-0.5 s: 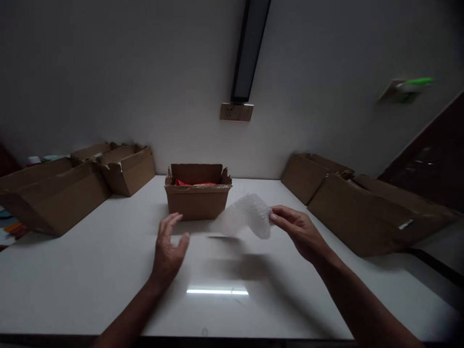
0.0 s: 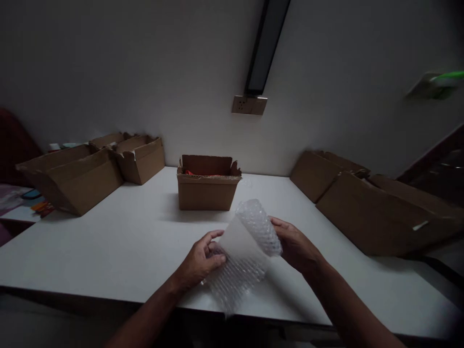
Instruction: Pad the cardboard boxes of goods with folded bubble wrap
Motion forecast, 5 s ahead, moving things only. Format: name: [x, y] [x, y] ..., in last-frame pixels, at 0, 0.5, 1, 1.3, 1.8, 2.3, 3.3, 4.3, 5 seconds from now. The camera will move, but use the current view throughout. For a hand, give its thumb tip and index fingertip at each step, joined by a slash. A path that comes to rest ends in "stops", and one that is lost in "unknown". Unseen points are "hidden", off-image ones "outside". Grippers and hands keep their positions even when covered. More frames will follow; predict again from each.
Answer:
cardboard box with red packets: [208, 185] [208, 185] [208, 185] [208, 185] [208, 185] [208, 185] [208, 185] [208, 185] [219, 212]
clear bubble wrap sheet: [243, 253] [227, 267] [233, 261] [242, 255] [243, 247] [234, 251] [232, 268] [231, 265] [297, 233]
left hand: [226, 255]/[221, 230] [212, 275]/[216, 268] [217, 267]/[220, 266] [226, 247]/[221, 242] [214, 283]/[233, 272] [223, 267]/[230, 255] [217, 275]/[224, 260] [211, 232]/[221, 213] [193, 222]/[203, 224]
right hand: [263, 225]/[255, 224] [239, 259]/[230, 256] [261, 231]/[255, 226] [269, 256]/[262, 249] [243, 280]/[233, 273] [247, 288]/[239, 272] [246, 278]/[238, 265] [239, 260]/[237, 258] [303, 235]/[305, 229]

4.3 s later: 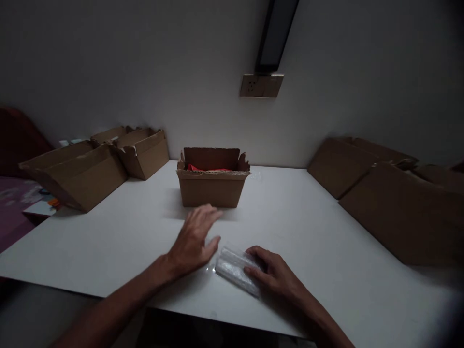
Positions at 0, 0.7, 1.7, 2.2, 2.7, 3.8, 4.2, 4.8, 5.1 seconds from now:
cardboard box with red packets: [212, 180] [222, 215] [218, 247] [219, 246] [222, 251] [222, 227] [241, 220] [119, 190] [112, 182]
clear bubble wrap sheet: [237, 270] [318, 240] [221, 234] [218, 232] [219, 230] [114, 167] stops
left hand: [214, 235]/[225, 214] [191, 227]/[202, 229] [180, 262]/[193, 258] [181, 259]/[194, 254] [188, 255]/[198, 251] [190, 235]/[185, 216] [205, 233]/[196, 207] [118, 231]/[101, 218] [115, 219]/[101, 209]
right hand: [246, 266]/[244, 262] [327, 245]/[330, 236] [224, 239]/[224, 244] [217, 241]/[212, 239] [222, 236]/[223, 239] [257, 261]/[255, 237] [273, 238]/[270, 230] [148, 192]/[150, 176] [136, 196]/[141, 180]

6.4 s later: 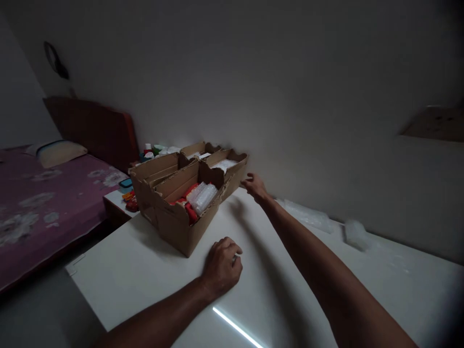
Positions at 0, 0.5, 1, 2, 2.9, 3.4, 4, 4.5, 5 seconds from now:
cardboard box with white printed snack bags: outside outside outside hidden [363, 334] [323, 268] [349, 279] [362, 284] [448, 343]
clear bubble wrap sheet: [356, 235] [356, 235] [356, 235] [356, 235] [356, 235] [382, 238] [423, 242] outside outside
left hand: [234, 258]/[242, 256] [237, 260]/[244, 258] [235, 261]/[240, 261] outside/[316, 347] outside/[324, 330] [321, 310]/[289, 273] [321, 308]/[299, 274] [315, 312]/[293, 272] outside
right hand: [241, 177]/[244, 172] [240, 172]/[230, 172] [249, 238]/[245, 229] unknown

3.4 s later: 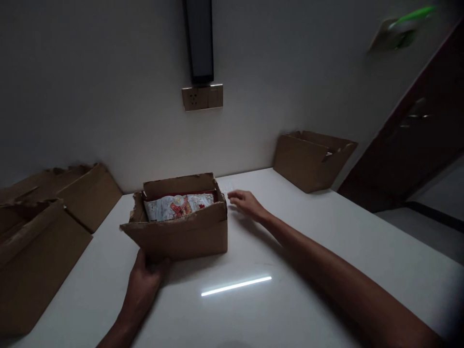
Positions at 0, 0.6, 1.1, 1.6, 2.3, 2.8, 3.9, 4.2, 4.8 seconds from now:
cardboard box with white printed snack bags: [181, 220] [184, 219] [180, 223] [173, 236] stops
clear bubble wrap sheet: [215, 177] [223, 169] [249, 264] [258, 307] [260, 329] [260, 326] [252, 343] [252, 342] [242, 342]
left hand: [166, 256]/[154, 243] [165, 255]/[157, 240] [158, 262]/[147, 243] outside/[207, 313] outside outside/[248, 320] outside outside/[238, 340] outside/[230, 325]
right hand: [230, 200]/[224, 198] [221, 174]/[222, 170] [272, 296]/[262, 263] outside outside outside outside outside outside

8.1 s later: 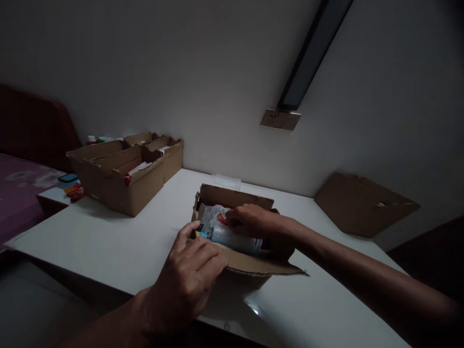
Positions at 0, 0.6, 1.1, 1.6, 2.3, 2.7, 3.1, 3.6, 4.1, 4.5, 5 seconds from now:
cardboard box with white printed snack bags: [238, 238] [236, 237] [272, 233] [216, 211] [190, 169] [188, 163] stops
cardboard box with white carton: [362, 204] [362, 204] [362, 204] [362, 204] [362, 204] [362, 204] [362, 204] [362, 204] [373, 207] [327, 221] [260, 238]
clear bubble wrap sheet: [233, 235] [189, 155] stops
left hand: [211, 261]/[228, 267] [190, 247]/[182, 217] [235, 254]/[221, 219] [193, 238]/[183, 218] [190, 201]/[181, 186] [190, 194]/[183, 182] [188, 197]/[191, 191] [268, 255]/[266, 237] [283, 263]/[280, 242] [247, 233]/[239, 216] [223, 250]/[214, 229]
right hand: [234, 226]/[235, 233] [306, 259]/[303, 242] [294, 267]/[293, 261] [241, 225]/[239, 215] [198, 190]/[201, 177] [197, 182]/[198, 173] [200, 193]/[198, 191] [288, 211]/[284, 206] [364, 193]/[364, 202] [329, 221]/[322, 219] [324, 260]/[306, 250]

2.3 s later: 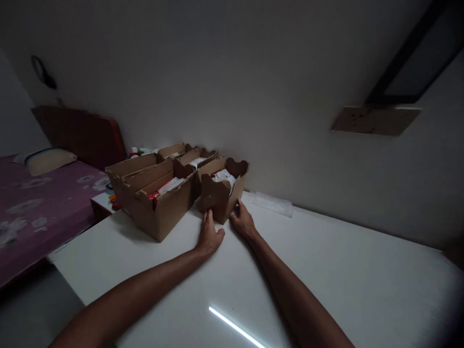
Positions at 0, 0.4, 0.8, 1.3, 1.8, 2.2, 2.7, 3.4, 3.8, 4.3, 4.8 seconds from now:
cardboard box with white printed snack bags: [223, 189] [222, 180] stops
cardboard box with white carton: [455, 256] [455, 256] [455, 256] [455, 256] outside outside outside [258, 238] [258, 235] [263, 242] [281, 250]
clear bubble wrap sheet: [270, 203] [270, 203] [270, 203] [270, 203] [270, 203] [270, 203] [270, 203] [270, 203] [293, 207] [369, 297] outside
left hand: [222, 230]/[211, 208] [221, 218]/[214, 201] [220, 224]/[223, 215] outside/[355, 323] outside/[391, 347] [318, 310]/[296, 269] outside/[261, 294] [228, 253]/[220, 234] [231, 254]/[220, 235] [231, 257]/[224, 239] [236, 264]/[233, 244]
right hand: [231, 214]/[236, 198] [230, 202]/[231, 191] [235, 220]/[232, 215] [395, 276]/[382, 263] outside outside outside [298, 243]/[288, 231] [286, 216]/[289, 211] [424, 346]/[408, 342] [355, 313]/[354, 277]

